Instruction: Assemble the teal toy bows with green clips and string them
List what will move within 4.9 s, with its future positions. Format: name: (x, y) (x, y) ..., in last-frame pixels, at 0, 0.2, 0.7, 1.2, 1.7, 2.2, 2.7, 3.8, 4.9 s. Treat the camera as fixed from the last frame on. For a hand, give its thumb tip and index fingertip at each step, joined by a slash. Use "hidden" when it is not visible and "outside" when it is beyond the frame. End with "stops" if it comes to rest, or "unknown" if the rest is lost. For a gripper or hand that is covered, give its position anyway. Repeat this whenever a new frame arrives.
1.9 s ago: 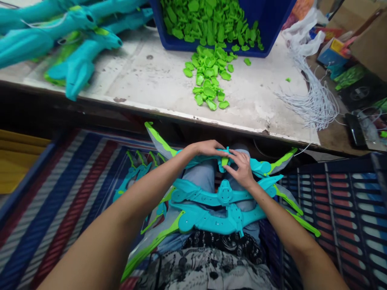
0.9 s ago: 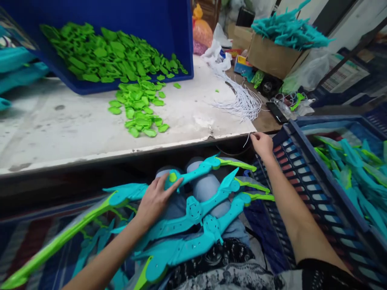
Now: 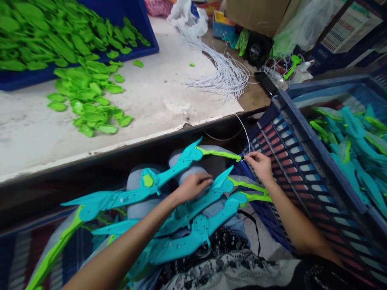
teal and green toy bow: (149, 183) (149, 183) (149, 183) (154, 181) (165, 176) (173, 163) (164, 167) (165, 173) (170, 174)
small green clip: (148, 180) (148, 180) (148, 180) (152, 179) (160, 168) hidden hidden hidden (167, 169)
white string: (245, 131) (241, 135) (237, 135) (139, 176) (148, 218) (136, 210) (140, 193) (92, 212) (114, 227)
left hand: (213, 182)/(217, 179) (226, 165)/(229, 163) (241, 159)/(239, 164) (17, 178)/(32, 170) (49, 259)/(71, 244) outside outside outside outside
right hand: (245, 156)/(246, 157) (242, 156)/(243, 159) (237, 158)/(237, 158) (238, 160)/(244, 143) (152, 196)/(138, 190) (150, 182)/(133, 178) (147, 182)/(134, 178) outside outside

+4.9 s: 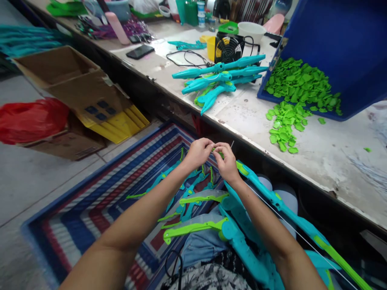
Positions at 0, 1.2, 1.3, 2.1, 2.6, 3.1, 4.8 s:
teal and green toy bow: (276, 201) (277, 202) (277, 203) (278, 203) (275, 196) (284, 202) hidden
small green clip: (278, 196) (279, 197) (279, 198) (279, 198) (283, 197) (285, 196) hidden
white string: (284, 221) (284, 226) (284, 226) (292, 229) (266, 214) (279, 232) hidden
left hand: (217, 146)/(216, 149) (217, 148)/(214, 150) (216, 148)/(214, 150) (220, 150)/(218, 150) (214, 159)/(213, 156) (225, 140)/(224, 140) unknown
right hand: (216, 152)/(215, 154) (218, 148)/(215, 144) (217, 148)/(213, 145) (221, 148)/(219, 151) (264, 181)/(264, 176) (298, 220)/(295, 209) unknown

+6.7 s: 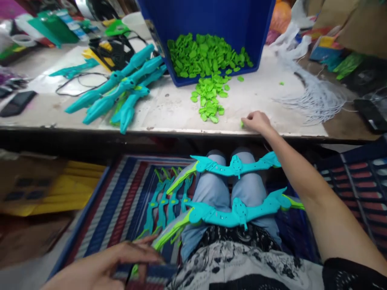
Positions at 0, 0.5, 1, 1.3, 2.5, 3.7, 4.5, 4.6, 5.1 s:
teal and green toy bow: (236, 167) (236, 167) (237, 167) (233, 162) (234, 164) (230, 163) stops
small green clip: (243, 124) (244, 124) (245, 126) (241, 163) hidden hidden hidden hidden hidden
small green clip: hidden hidden hidden hidden hidden (231, 140) (230, 162) stops
left hand: outside/(149, 256) (177, 262)/(185, 257) (231, 175)/(236, 158) (231, 168)/(228, 164) (230, 168)/(231, 161) (227, 163)/(228, 150) (231, 158)/(229, 155) (231, 157)/(229, 154) (234, 219)/(233, 207)
right hand: (244, 120)/(245, 122) (245, 124)/(243, 124) (244, 130)/(241, 126) (243, 166)/(238, 162) (234, 165)/(233, 157) (233, 145)/(231, 143) (229, 164)/(229, 151) (229, 165)/(228, 151) (219, 112)/(219, 113)

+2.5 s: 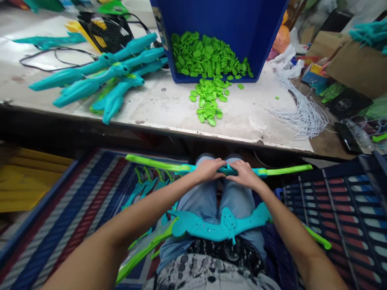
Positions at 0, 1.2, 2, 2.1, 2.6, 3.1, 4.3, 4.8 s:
teal and green toy bow: (228, 225) (228, 225) (228, 225) (228, 225) (229, 222) (228, 220) (225, 191) (226, 193)
small green clip: hidden (228, 145) (223, 167) stops
small green clip: hidden hidden hidden hidden hidden (242, 130) (231, 178) (225, 196)
left hand: (223, 173)/(225, 166) (221, 168)/(223, 155) (225, 163)/(223, 159) (225, 162)/(223, 159) (223, 227)/(222, 214) (222, 239)/(231, 214) (226, 188)/(222, 190) (227, 191)/(221, 190)
right hand: (228, 170)/(227, 162) (229, 150)/(228, 147) (222, 169)/(223, 155) (222, 169)/(222, 156) (218, 115)/(218, 116) (248, 128)/(247, 129) (232, 180)/(230, 175) (226, 201)/(223, 199)

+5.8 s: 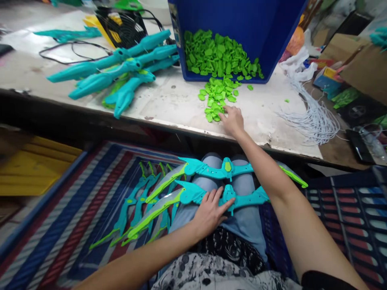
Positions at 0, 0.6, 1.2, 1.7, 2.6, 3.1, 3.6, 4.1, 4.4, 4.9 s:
teal and green toy bow: (227, 169) (227, 169) (227, 169) (227, 169) (225, 168) (220, 167) (223, 168) stops
teal and green toy bow: (229, 199) (230, 198) (229, 198) (229, 199) (216, 201) (216, 201) (216, 201) (216, 201) (218, 201) (220, 202)
small green clip: hidden (240, 131) (231, 200) (230, 201) (216, 199) (216, 199) (216, 199) (216, 199) (218, 201) (221, 202)
white string: hidden hidden hidden hidden (306, 133) (302, 166) (297, 187) (285, 184) (287, 183) (258, 203)
left hand: (223, 213)/(234, 198) (228, 204)/(225, 185) (230, 197)/(228, 197) (234, 196)/(227, 195) (227, 178)/(225, 164) (220, 174)/(219, 161) (278, 230)/(280, 230) (292, 231)/(293, 235) (287, 231)/(285, 233) unknown
right hand: (220, 113)/(221, 110) (244, 134)/(240, 131) (231, 208)/(227, 202) (229, 203)/(231, 196) (307, 143)/(302, 139) (310, 182)/(311, 179) (309, 239)/(306, 239) (299, 232)/(295, 232) (295, 231)/(301, 225) (294, 232)/(303, 220)

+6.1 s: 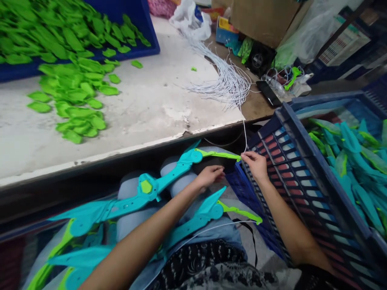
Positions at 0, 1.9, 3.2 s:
white string: (245, 133) (149, 204) (76, 245)
left hand: (224, 171)/(226, 171) outside outside
right hand: (241, 155)/(240, 155) (233, 162)/(236, 150) (127, 204)/(119, 195)

